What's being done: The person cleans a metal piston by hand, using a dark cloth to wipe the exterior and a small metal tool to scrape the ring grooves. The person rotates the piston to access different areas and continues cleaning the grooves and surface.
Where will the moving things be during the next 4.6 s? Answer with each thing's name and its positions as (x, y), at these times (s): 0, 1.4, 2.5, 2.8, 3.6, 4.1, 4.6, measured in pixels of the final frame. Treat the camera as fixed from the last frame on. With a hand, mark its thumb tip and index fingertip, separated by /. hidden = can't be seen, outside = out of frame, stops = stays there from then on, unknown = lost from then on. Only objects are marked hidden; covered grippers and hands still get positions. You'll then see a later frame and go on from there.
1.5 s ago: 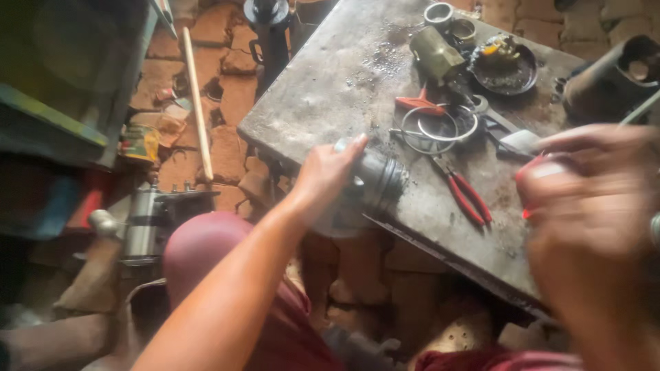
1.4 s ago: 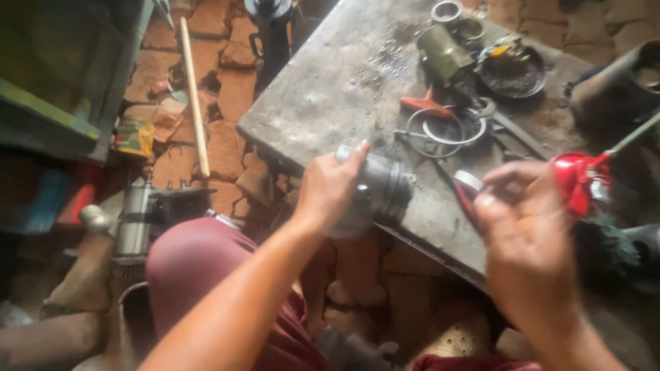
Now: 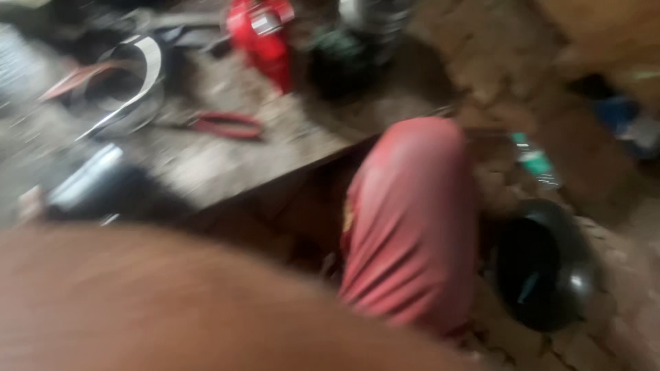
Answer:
grooved metal piston: (95, 188) (210, 219) (214, 227) (217, 225) (226, 230) (217, 245) (223, 246)
thin curved metal scraper: hidden (249, 191) (241, 212) (243, 209) (241, 214) (247, 244) (235, 249)
left hand: (231, 187)/(246, 201) (178, 201)/(207, 206) (196, 199)/(209, 215) (198, 189)/(206, 222) (207, 188)/(204, 225) (208, 203)/(195, 236) (212, 199)/(198, 224)
right hand: (99, 341)/(34, 333) (254, 195)/(251, 178) (251, 215)/(243, 207) (244, 214)/(251, 205) (241, 218)/(250, 208) (249, 249)/(261, 239) (234, 251)/(248, 237)

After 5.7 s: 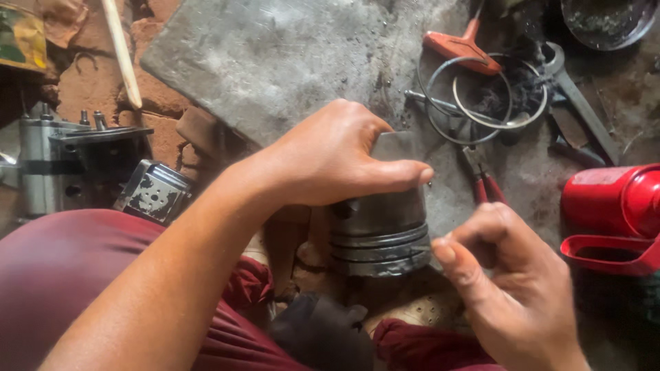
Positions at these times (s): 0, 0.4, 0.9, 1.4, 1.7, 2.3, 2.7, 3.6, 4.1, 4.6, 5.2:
grooved metal piston: (379, 206) (379, 206) (374, 201) (374, 201) (371, 208) (382, 205) (382, 200) (382, 197) (382, 193) (391, 196) (385, 194)
thin curved metal scraper: (429, 246) (433, 234) (425, 233) (410, 232) (427, 237) (426, 238) (439, 227) (428, 231) (411, 225) (425, 230) (410, 230)
left hand: (420, 176)/(367, 175) (420, 175)/(368, 177) (420, 167)/(376, 158) (418, 160)/(372, 155) (417, 167)/(377, 159) (428, 162)/(383, 156) (429, 160)/(392, 149) (430, 160)/(384, 148) (429, 152)/(395, 145) (444, 151)/(394, 145) (439, 146)/(395, 137)
right hand: (447, 247)/(458, 250) (442, 233)/(453, 235) (435, 231)/(445, 230) (419, 239)/(436, 239) (437, 232)/(450, 233) (438, 236)/(452, 239) (446, 227)/(457, 233) (434, 229)/(449, 233) (414, 230)/(437, 235) (426, 231)/(448, 236) (407, 223)/(437, 230)

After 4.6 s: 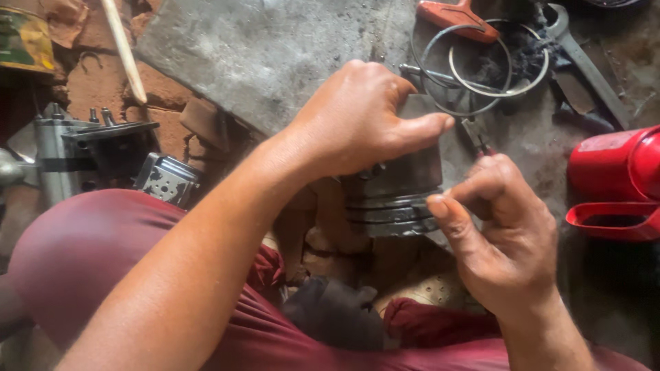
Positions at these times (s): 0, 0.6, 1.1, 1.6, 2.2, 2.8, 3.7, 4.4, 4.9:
thin curved metal scraper: (427, 202) (411, 202) (412, 199) (403, 200) (419, 197) (433, 195) (405, 201) (394, 204) (420, 205)
right hand: (427, 203)/(450, 207) (408, 195)/(437, 200) (413, 199)/(437, 202) (403, 198)/(432, 200) (378, 195)/(410, 207) (438, 199)/(450, 204) (408, 202)/(431, 203) (394, 200)/(421, 206) (422, 213)/(439, 215)

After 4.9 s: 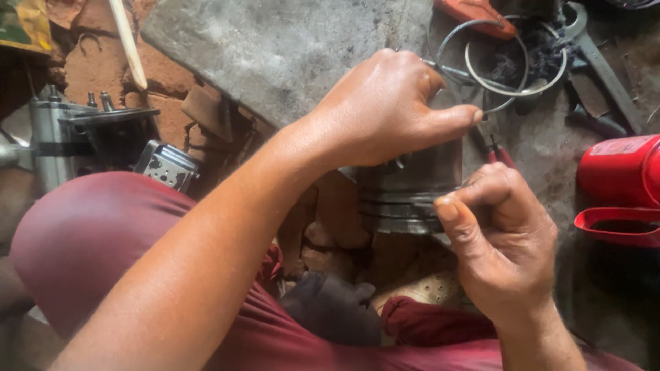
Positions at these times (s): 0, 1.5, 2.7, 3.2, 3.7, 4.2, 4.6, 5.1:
grooved metal piston: (410, 169) (412, 165) (423, 171) (424, 176) (410, 185) (410, 174) (408, 172) (409, 165)
thin curved metal scraper: (437, 201) (418, 195) (463, 199) (432, 211) (460, 224) (450, 208) (450, 209) (451, 200)
left hand: (474, 117)/(407, 118) (474, 109)/(411, 109) (488, 112)/(429, 118) (483, 124)/(416, 129) (475, 133)/(413, 133) (472, 125)/(420, 124) (468, 125)/(423, 132) (457, 117)/(415, 125)
right hand: (439, 209)/(455, 211) (410, 192)/(446, 201) (462, 200)/(481, 209) (434, 206)/(464, 216) (473, 225)/(486, 227) (451, 209)/(466, 215) (451, 211)/(474, 214) (453, 205)/(478, 210)

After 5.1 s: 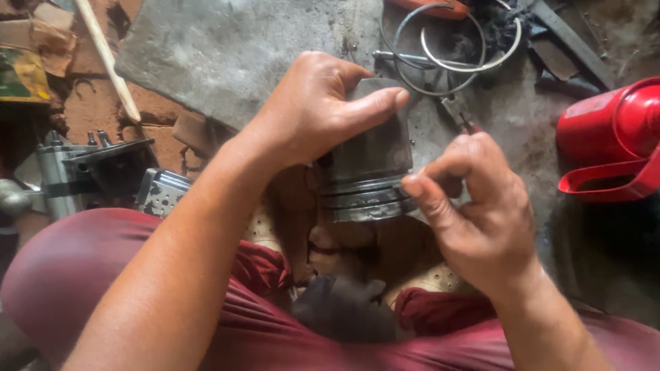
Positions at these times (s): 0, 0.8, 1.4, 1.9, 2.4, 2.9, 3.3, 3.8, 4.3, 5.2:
thin curved metal scraper: (406, 181) (413, 178) (381, 179) (380, 182) (398, 181) (403, 183) (408, 185) (413, 188) (425, 181) (407, 184)
left hand: (398, 102)/(367, 116) (406, 83)/(374, 84) (396, 78)/(374, 66) (399, 80)/(376, 88) (400, 77)/(379, 83) (404, 75)/(381, 79) (402, 78)/(381, 84) (399, 84)/(378, 87) (408, 86)/(387, 91) (399, 77)/(380, 85)
right hand: (409, 186)/(433, 188) (413, 179)/(433, 187) (384, 184)/(399, 175) (384, 157)/(416, 191) (411, 143)/(429, 193) (389, 149)/(424, 199) (382, 144)/(419, 201) (430, 147)/(448, 200) (445, 136)/(463, 189) (401, 140)/(430, 187)

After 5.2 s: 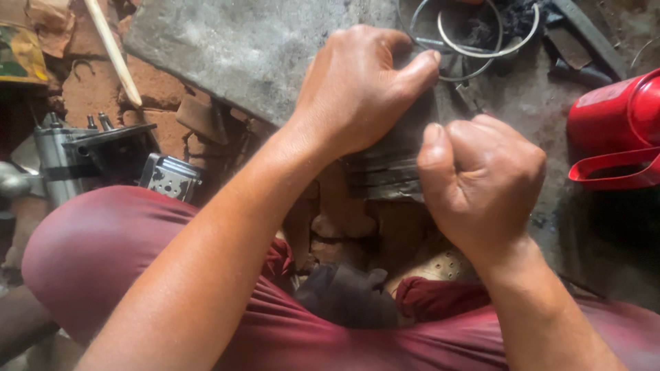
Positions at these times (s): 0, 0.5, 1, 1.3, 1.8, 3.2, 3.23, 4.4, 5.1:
grooved metal piston: (392, 142) (395, 144) (405, 137) (403, 137) (387, 139) (401, 97) (404, 94) (385, 111) (391, 113)
thin curved metal scraper: (439, 169) (428, 169) (475, 148) (454, 157) (425, 172) (565, 109) (550, 108) (465, 137) (464, 130)
left hand: (434, 58)/(408, 68) (439, 56)/(414, 61) (448, 63)/(417, 77) (451, 59)/(423, 69) (440, 71)/(407, 79) (351, 37)/(366, 60) (353, 36)/(370, 59) (353, 72)/(373, 84) (360, 71)/(379, 85)
right hand: (434, 124)/(459, 174) (440, 176)/(442, 163) (508, 143)/(502, 140) (477, 162)/(473, 141) (475, 199)/(448, 162) (583, 127)/(600, 119) (568, 133)/(587, 127) (462, 147)/(468, 132) (458, 149)/(468, 152)

